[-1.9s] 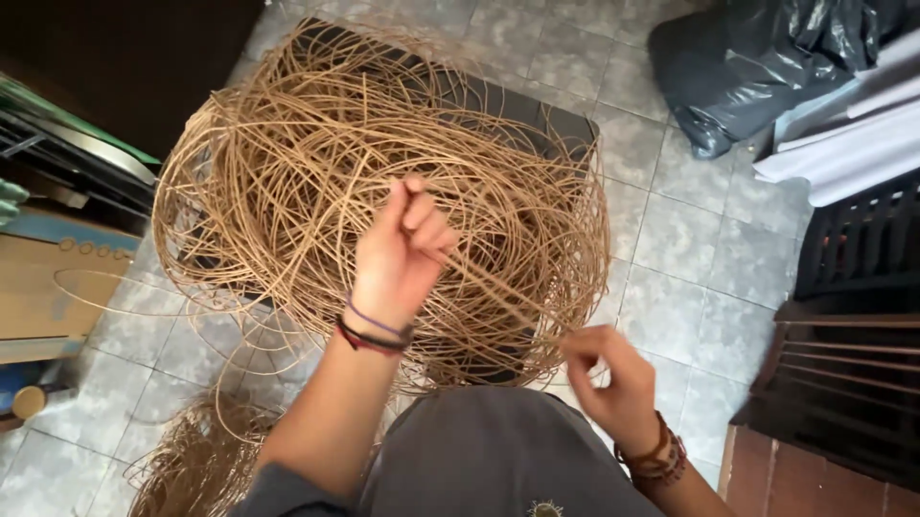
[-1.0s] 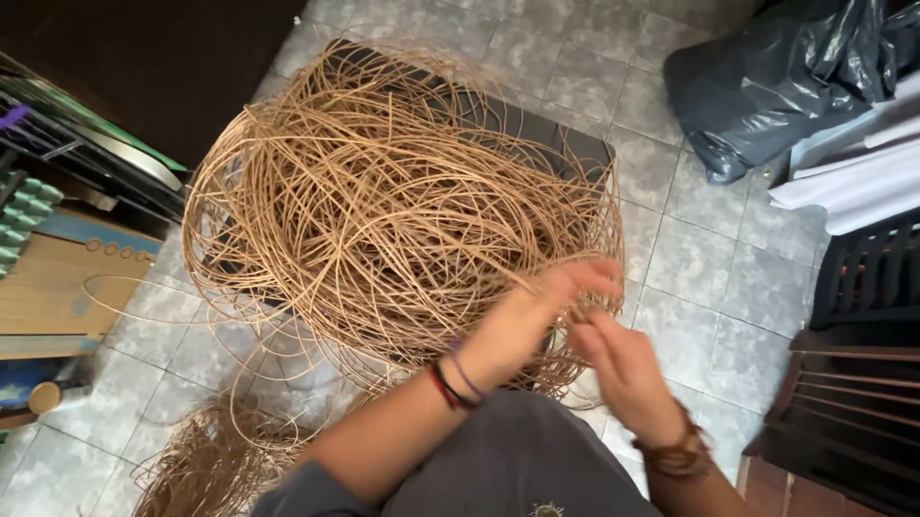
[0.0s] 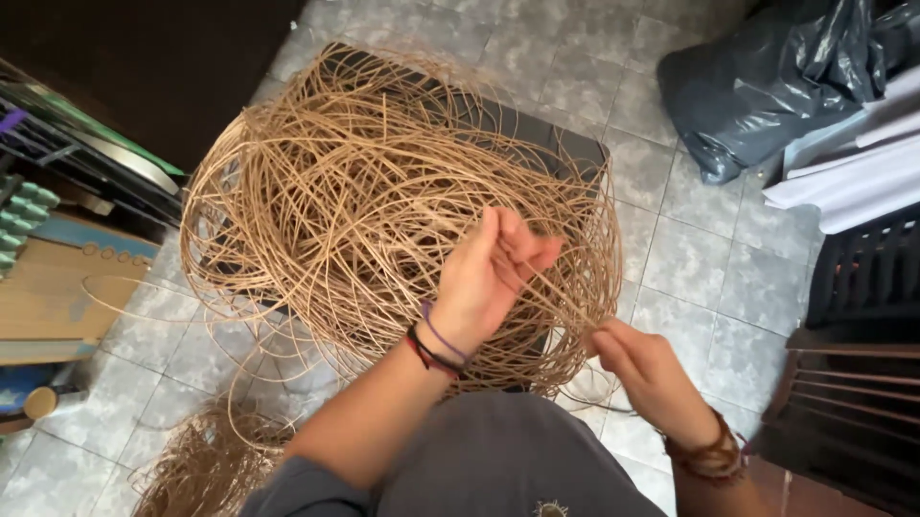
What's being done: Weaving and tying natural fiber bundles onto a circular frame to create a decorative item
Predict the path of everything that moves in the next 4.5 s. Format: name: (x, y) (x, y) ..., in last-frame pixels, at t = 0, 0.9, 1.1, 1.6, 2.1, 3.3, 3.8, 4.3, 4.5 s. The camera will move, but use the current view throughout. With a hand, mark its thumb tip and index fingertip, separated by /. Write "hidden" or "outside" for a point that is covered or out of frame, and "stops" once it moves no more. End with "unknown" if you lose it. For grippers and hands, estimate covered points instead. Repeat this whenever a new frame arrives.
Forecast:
tan fiber strand: (563, 302) (576, 314) (587, 330) (556, 335) (572, 424) outside outside outside outside
left hand: (490, 209)/(514, 237) (564, 272)/(574, 312) (465, 219)/(492, 242) (528, 286)/(576, 321) outside outside outside outside outside
right hand: (599, 337)/(591, 358) (581, 342)/(575, 348) (615, 360)/(615, 372) (567, 344)/(556, 358) (595, 407)/(596, 405) outside outside outside outside

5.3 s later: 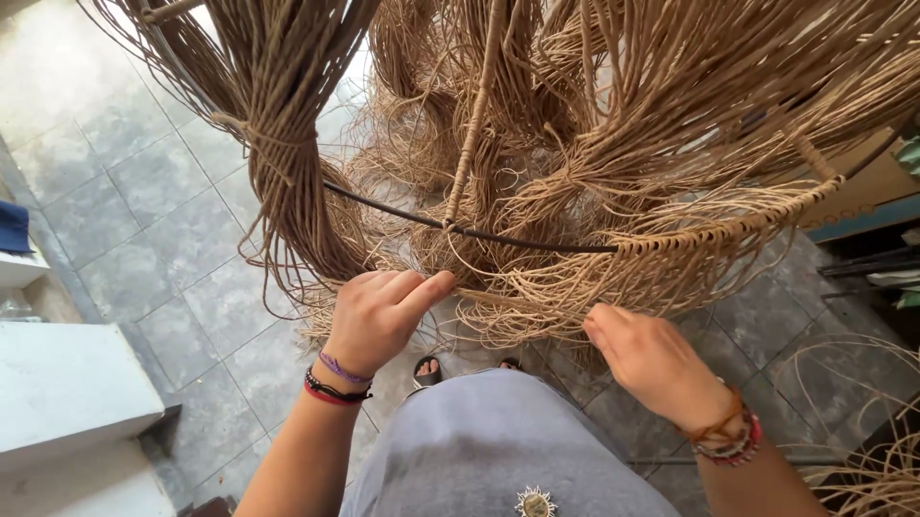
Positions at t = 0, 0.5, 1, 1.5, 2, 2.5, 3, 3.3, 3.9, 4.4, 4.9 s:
tan fiber strand: (517, 303) (531, 241) (555, 242) (570, 283) (544, 276) (537, 278) (541, 304) (539, 300) (540, 293) (537, 288) (528, 291)
left hand: (432, 285)/(448, 278) (528, 331)/(539, 297) (527, 254)/(515, 249) (567, 268)/(564, 264) (556, 324)/(547, 289) (540, 307)/(529, 312) (527, 367)/(519, 361) (529, 380)/(531, 395) (542, 316)/(530, 347) (542, 343)/(546, 343) (488, 374)/(480, 375)
right hand: (587, 332)/(613, 346) (577, 258)/(574, 222) (570, 261)/(582, 214) (551, 307)/(560, 294) (553, 305)/(548, 305) (552, 298)/(548, 287) (564, 310)/(558, 294) (565, 304)/(555, 286) (560, 306)/(545, 287) (551, 303)/(543, 290) (555, 299)/(545, 292)

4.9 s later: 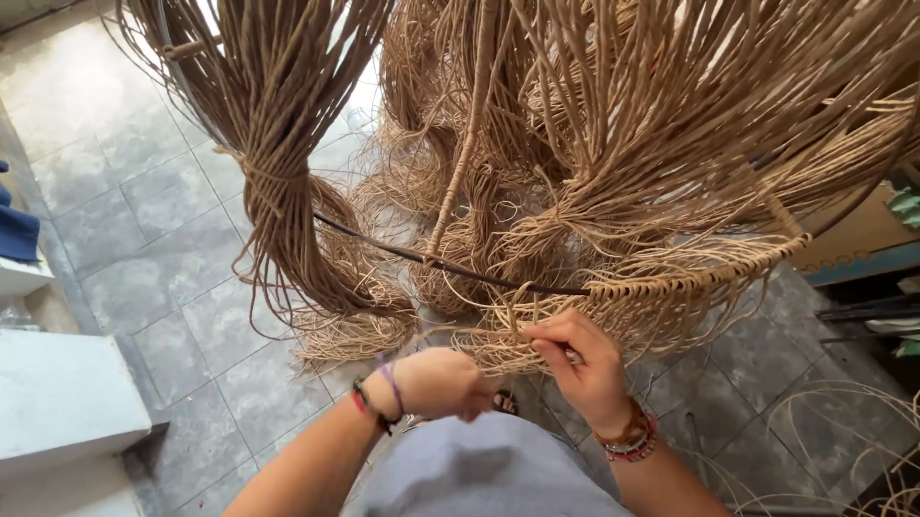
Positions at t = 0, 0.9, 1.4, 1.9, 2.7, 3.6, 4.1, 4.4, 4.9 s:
tan fiber strand: (513, 330) (507, 329) (506, 330) (502, 322) (513, 307) (510, 300) (508, 297) (496, 299) (506, 301)
left hand: (472, 411)/(464, 411) (474, 406)/(471, 401) (507, 368)/(484, 367) (465, 363)/(499, 333) (430, 167)/(440, 229) (497, 308)/(506, 295) (513, 314)/(532, 290) (481, 299)/(508, 321) (495, 305)/(511, 286)
right hand: (537, 341)/(528, 333) (527, 339)/(524, 338) (522, 339)/(517, 340) (526, 342)/(516, 338) (527, 352)/(525, 380) (508, 331)/(487, 304) (530, 311)/(530, 282) (521, 304)/(524, 292) (625, 320)/(626, 271)

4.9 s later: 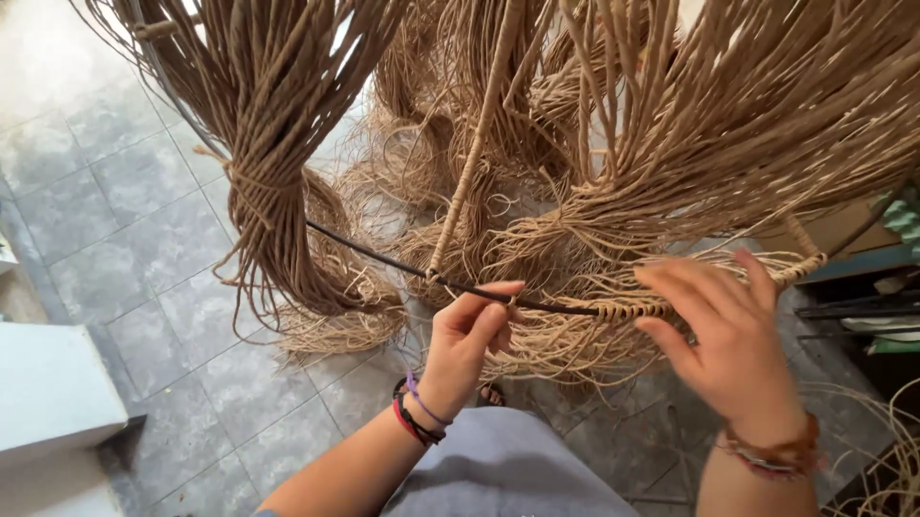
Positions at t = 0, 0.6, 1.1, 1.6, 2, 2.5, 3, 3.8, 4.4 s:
left hand: (501, 306)/(518, 286) (555, 344)/(519, 345) outside outside outside outside outside outside outside
right hand: (638, 327)/(639, 275) (612, 326)/(626, 290) outside outside outside outside outside outside outside

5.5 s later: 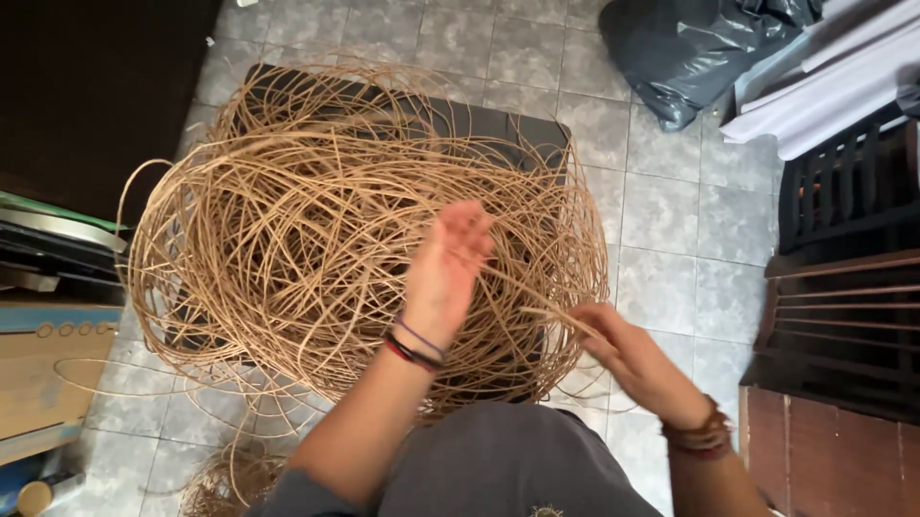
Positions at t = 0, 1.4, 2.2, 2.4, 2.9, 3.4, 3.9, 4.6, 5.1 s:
tan fiber strand: (546, 310) (529, 284) (550, 309) (541, 339) (603, 467) outside outside outside outside
left hand: (439, 214)/(474, 206) (445, 216)/(477, 201) (492, 266)/(516, 240) (491, 336)/(525, 275) (602, 497)/(633, 462) outside outside outside outside
right hand: (583, 341)/(565, 322) (580, 313)/(567, 320) (588, 320)/(565, 329) (582, 337)/(563, 348) (632, 455)/(623, 471) outside outside outside outside

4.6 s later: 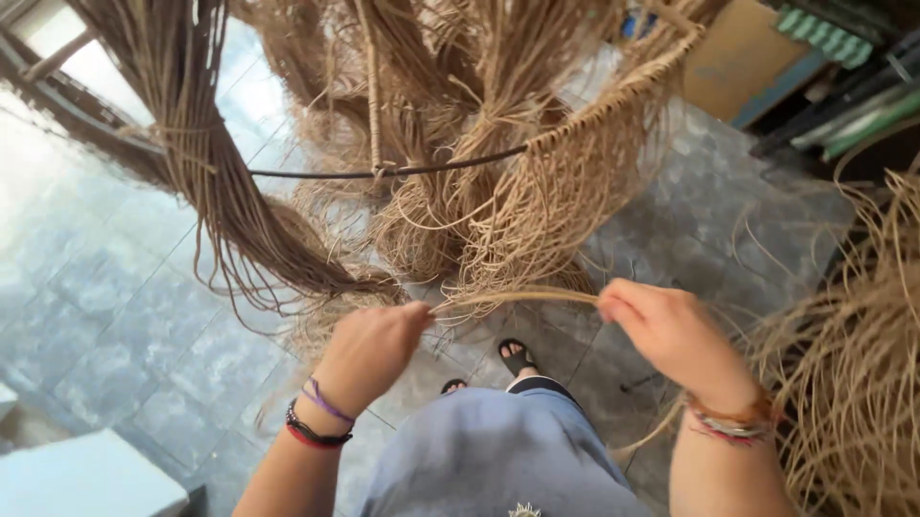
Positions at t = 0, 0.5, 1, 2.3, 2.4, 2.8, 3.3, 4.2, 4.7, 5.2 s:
tan fiber strand: (517, 294) (534, 274) (506, 249) (437, 124) (457, 148) (498, 169) (505, 167) (495, 210) (499, 215) (495, 208)
left hand: (421, 326)/(425, 322) (505, 305)/(496, 261) (450, 284)/(446, 281) (480, 208)/(462, 160) (485, 200)/(460, 155) (479, 198)/(482, 200) (496, 143)/(482, 129) (489, 240)/(498, 266) (514, 278)/(508, 271) (525, 228)/(524, 258)
right hand: (608, 304)/(607, 318) (568, 261)/(575, 271) (570, 231)/(569, 242) (489, 131)/(474, 121) (481, 143)/(475, 143) (516, 195)/(516, 157) (519, 189)/(516, 179) (504, 203)/(500, 194) (507, 206)/(500, 201) (507, 203)/(498, 202)

